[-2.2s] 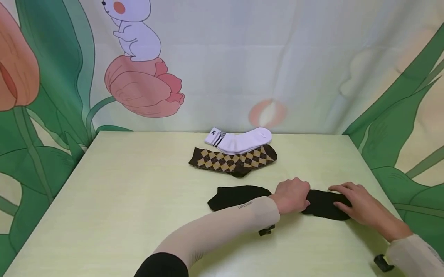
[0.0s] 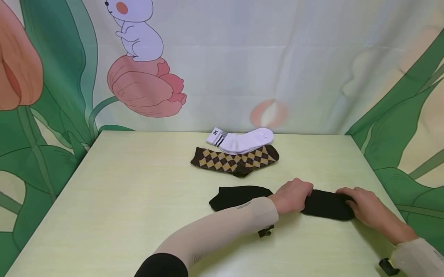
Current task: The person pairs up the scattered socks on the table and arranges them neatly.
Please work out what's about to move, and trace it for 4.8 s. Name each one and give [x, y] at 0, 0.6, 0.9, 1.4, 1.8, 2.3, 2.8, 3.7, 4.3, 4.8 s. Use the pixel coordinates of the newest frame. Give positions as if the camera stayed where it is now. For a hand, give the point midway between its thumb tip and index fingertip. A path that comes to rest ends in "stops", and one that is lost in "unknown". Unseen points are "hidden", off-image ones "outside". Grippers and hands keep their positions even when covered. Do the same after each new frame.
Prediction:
black ankle sock: [326, 205] [325, 202] [324, 200] [321, 197] [319, 196] [316, 196] [312, 195] [304, 194] [298, 193] [292, 191]
left hand: [290, 192] [287, 191] [285, 191] [281, 189] [280, 187] [280, 185] [277, 186] [268, 184] [263, 184] [257, 185]
right hand: [323, 190] [324, 186] [323, 185] [322, 184] [321, 183] [319, 184] [317, 183] [313, 185] [307, 184] [302, 182]

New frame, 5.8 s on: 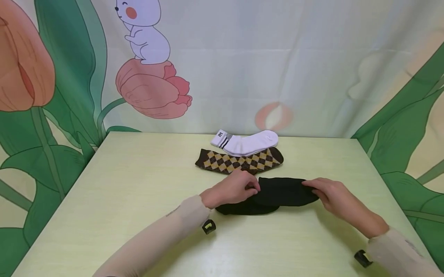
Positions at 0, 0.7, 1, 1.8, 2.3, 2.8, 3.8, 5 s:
black ankle sock: [282, 192] [271, 190] [266, 191] [256, 194] [251, 196] [247, 197] stops
left hand: [250, 186] [240, 184] [236, 186] [225, 188] [219, 190] [215, 191] [214, 194] [215, 196]
right hand: [294, 182] [286, 181] [283, 184] [272, 186] [266, 187] [262, 189] [260, 191] [261, 194]

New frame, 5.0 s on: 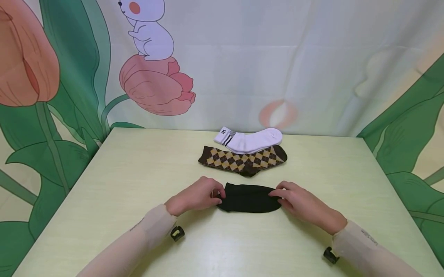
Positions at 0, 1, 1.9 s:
black ankle sock: [250, 208] [249, 197] [249, 195]
black ankle sock: [250, 198] [249, 188] [249, 186]
left hand: [218, 193] [219, 184] [219, 182]
right hand: [264, 192] [263, 184] [262, 183]

